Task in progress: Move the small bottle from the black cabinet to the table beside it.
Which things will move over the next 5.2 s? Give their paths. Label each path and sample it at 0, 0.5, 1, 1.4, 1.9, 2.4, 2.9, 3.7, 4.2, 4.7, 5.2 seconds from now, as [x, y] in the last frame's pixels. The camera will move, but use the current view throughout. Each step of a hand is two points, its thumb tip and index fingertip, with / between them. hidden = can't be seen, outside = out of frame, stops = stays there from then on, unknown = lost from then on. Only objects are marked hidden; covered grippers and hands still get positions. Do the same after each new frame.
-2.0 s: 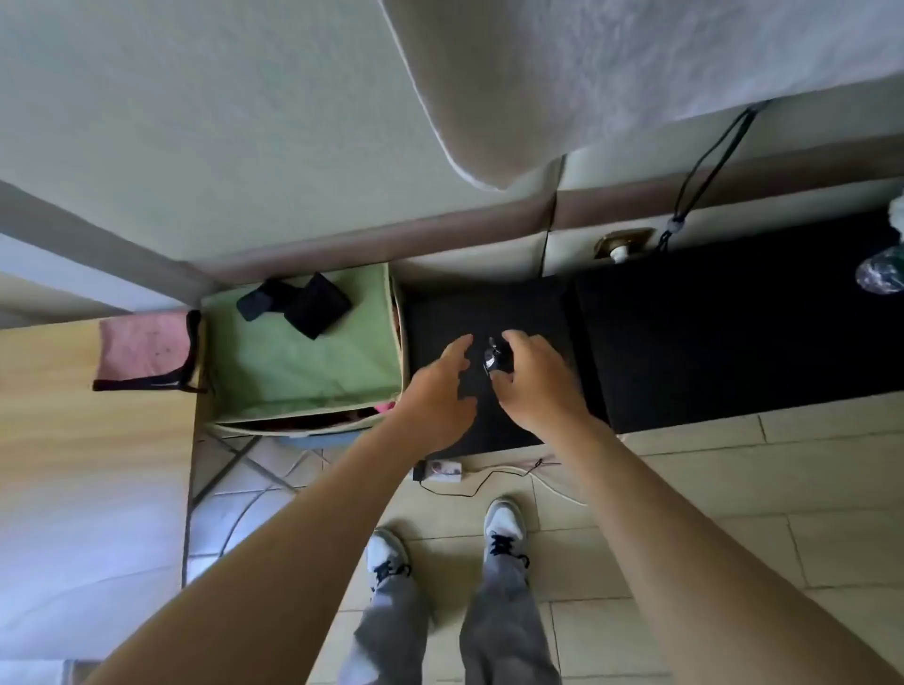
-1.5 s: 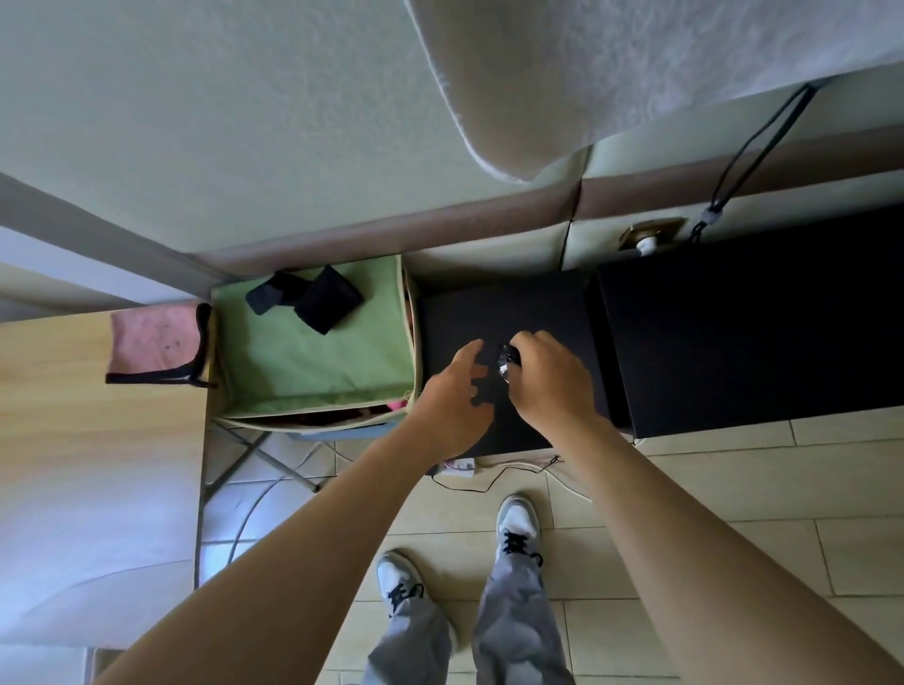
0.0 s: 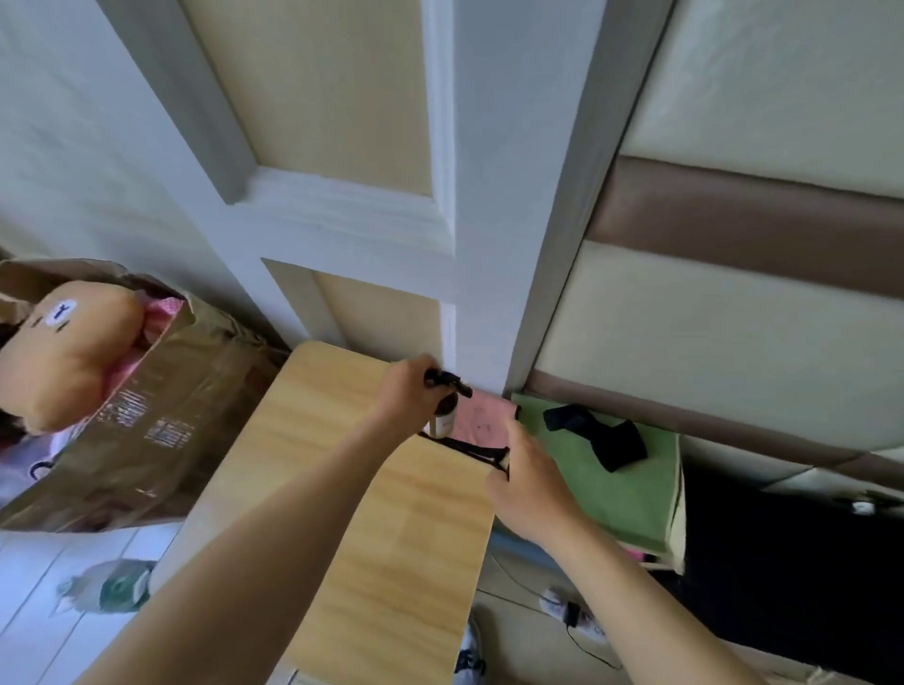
small spray bottle with black trigger: [445, 403] [420, 380] [421, 374] stops
left hand: [444, 389]/[433, 387] [410, 362]/[404, 362] [413, 358]/[407, 354] [417, 358]/[412, 342] [491, 359]/[490, 334] outside outside outside outside outside outside
right hand: [500, 473]/[502, 414] [463, 463]/[471, 420] [439, 428]/[448, 394] [448, 414]/[458, 383] [542, 400]/[558, 363] outside unknown

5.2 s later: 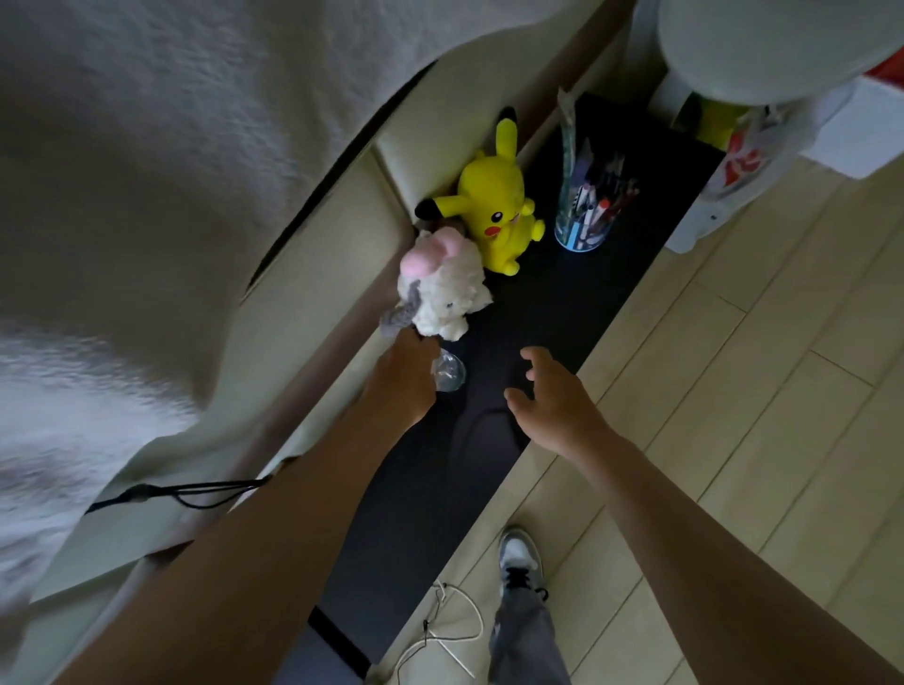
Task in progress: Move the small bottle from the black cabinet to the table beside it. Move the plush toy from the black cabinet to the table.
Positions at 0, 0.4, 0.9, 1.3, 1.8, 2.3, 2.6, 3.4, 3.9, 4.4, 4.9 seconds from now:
small clear water bottle with green label: [445, 370] [421, 406] outside outside hidden hidden outside outside outside outside hidden
left hand: [423, 375]/[433, 356] [396, 417]/[404, 388] outside unknown
right hand: [507, 389]/[524, 348] [491, 419]/[509, 365] outside outside unknown

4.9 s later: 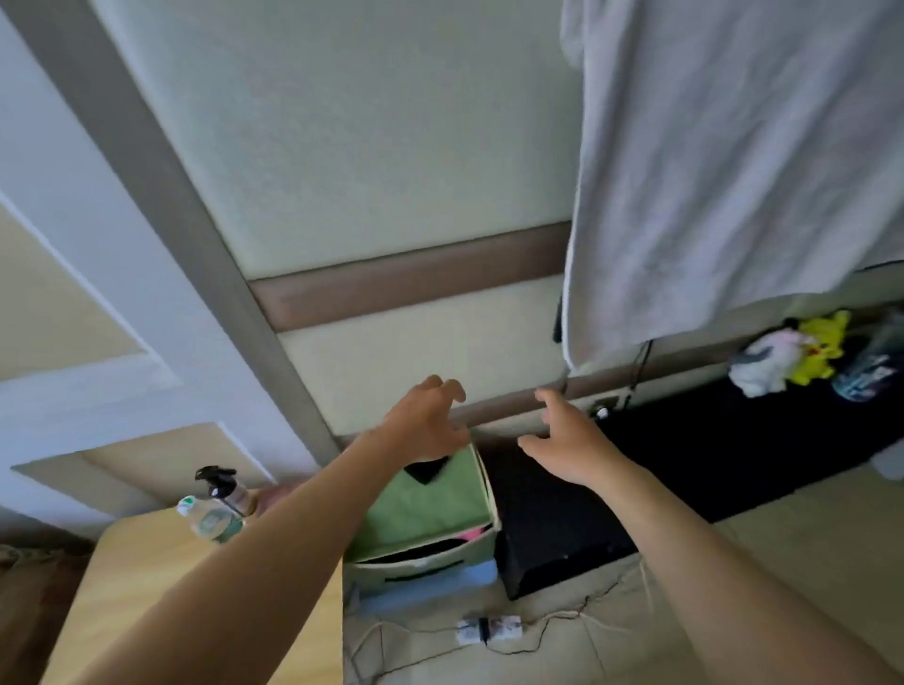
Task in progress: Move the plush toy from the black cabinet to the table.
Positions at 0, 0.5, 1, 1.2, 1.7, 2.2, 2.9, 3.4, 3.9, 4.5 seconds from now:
white plush toy with pink bow: [767, 363] [767, 363] [767, 363] [767, 363] [767, 363] [767, 363] [767, 363] [775, 362] [830, 403] outside
left hand: [468, 428]/[462, 394] [888, 499]/[876, 453] outside outside [890, 352]/[896, 323] [849, 342]/[840, 317] [788, 376]/[756, 347] [789, 369]/[767, 349] [842, 398]/[823, 380] outside/[903, 349]
right hand: [522, 435]/[535, 391] outside outside outside outside outside [804, 391]/[809, 384] [807, 398]/[812, 391] [863, 414]/[853, 391] outside

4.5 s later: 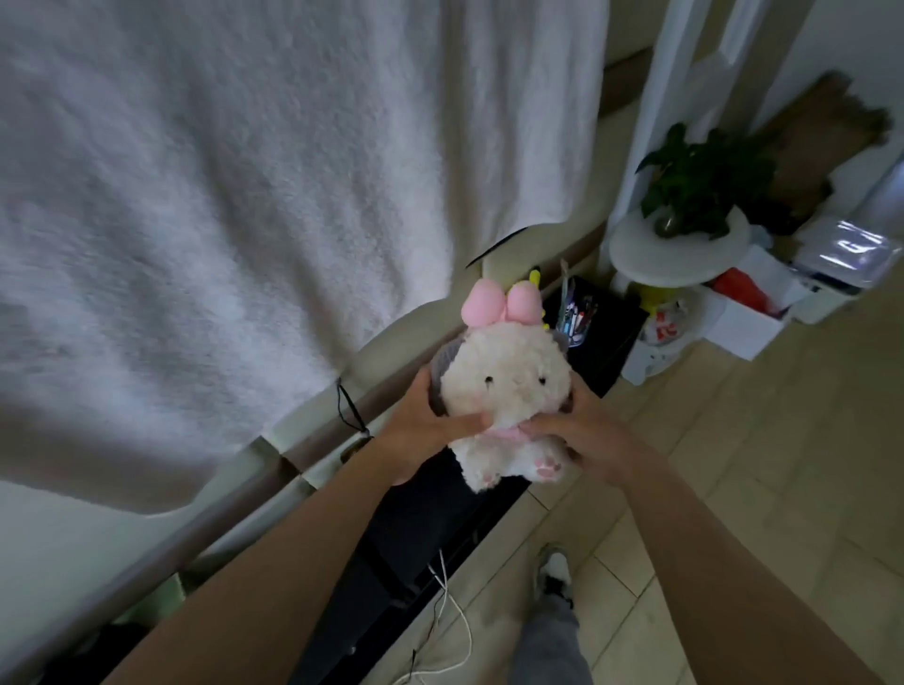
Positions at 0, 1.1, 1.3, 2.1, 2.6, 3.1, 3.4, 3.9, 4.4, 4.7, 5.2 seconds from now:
white plush toy with pink bow: [504, 391] [231, 513] [71, 603] outside outside outside outside outside outside stops
left hand: [494, 426]/[464, 374] [210, 604]/[147, 516] outside outside outside outside outside outside outside outside outside
right hand: [519, 433]/[531, 371] [241, 583]/[263, 474] outside/[115, 554] outside outside outside outside outside outside outside outside

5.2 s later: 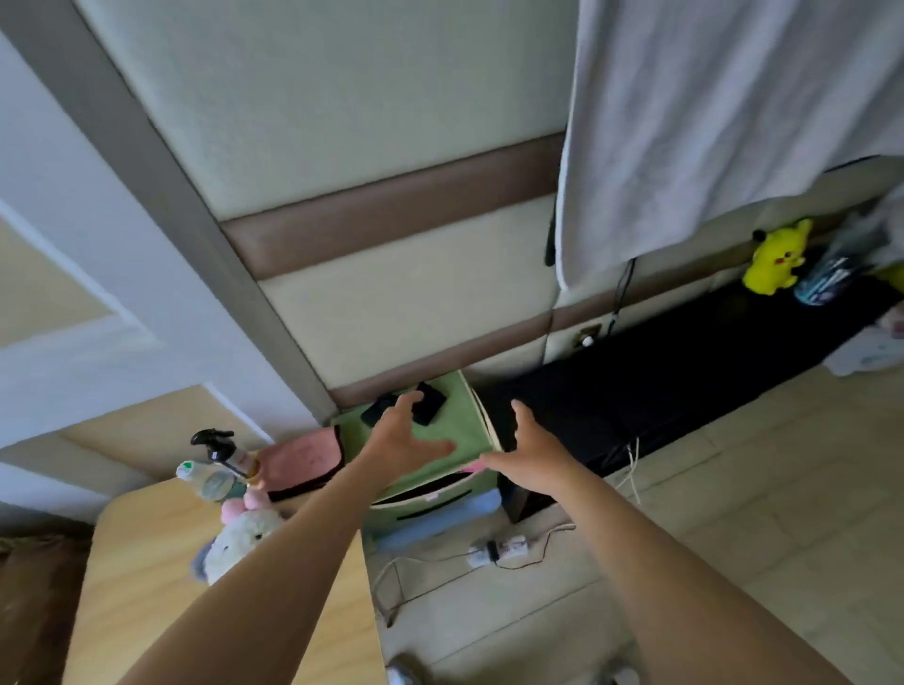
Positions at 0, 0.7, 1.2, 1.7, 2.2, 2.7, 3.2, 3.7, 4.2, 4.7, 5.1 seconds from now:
yellow Pikachu plush toy: [777, 258] [777, 258] [777, 258] [777, 258] [777, 258] [777, 258] [777, 258] [782, 262] [809, 284] [863, 265] [856, 247]
left hand: [458, 448]/[420, 398] outside/[874, 333] outside [899, 273]/[868, 225] [887, 253]/[857, 219] [822, 279]/[794, 259] [789, 275]/[761, 259] [784, 266]/[773, 255] [814, 279]/[796, 277] [870, 254]/[846, 251] [859, 246]/[834, 234]
right hand: [482, 454]/[514, 396] outside outside outside outside [836, 269]/[851, 265] [805, 286]/[816, 278] [799, 290]/[810, 282] [821, 291]/[832, 284] [887, 267]/outside [895, 250]/[899, 234]

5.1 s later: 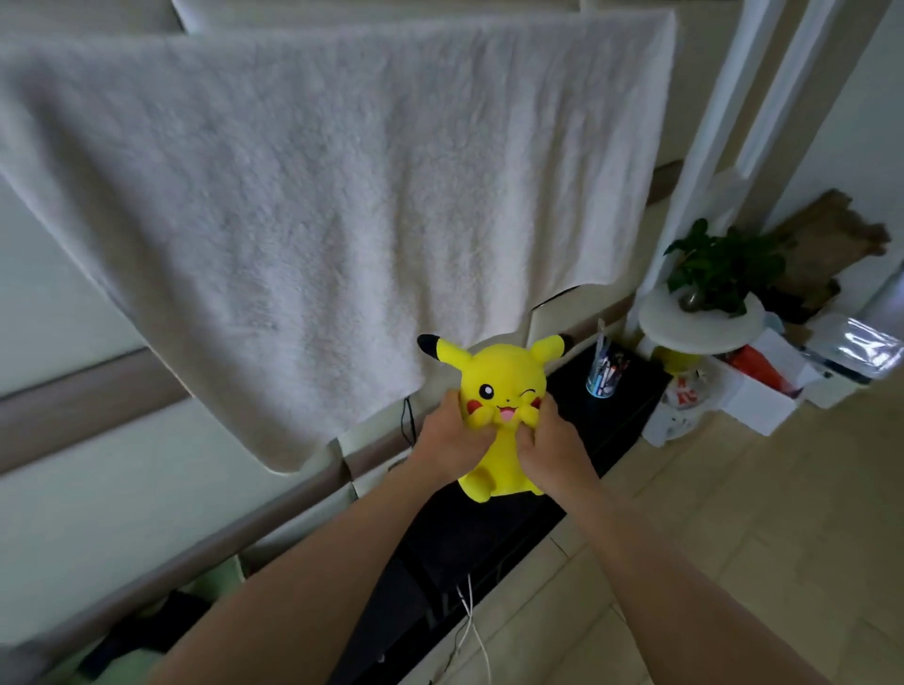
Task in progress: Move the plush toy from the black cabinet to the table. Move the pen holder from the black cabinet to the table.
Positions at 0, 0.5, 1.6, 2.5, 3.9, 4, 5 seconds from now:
yellow Pikachu plush toy: [503, 415] [431, 484] outside outside outside stops
left hand: [489, 423]/[471, 411] [414, 499]/[397, 494] outside outside outside outside outside/[400, 618]
right hand: [523, 422]/[536, 397] [458, 488]/[462, 469] outside outside outside outside outside/[578, 623]

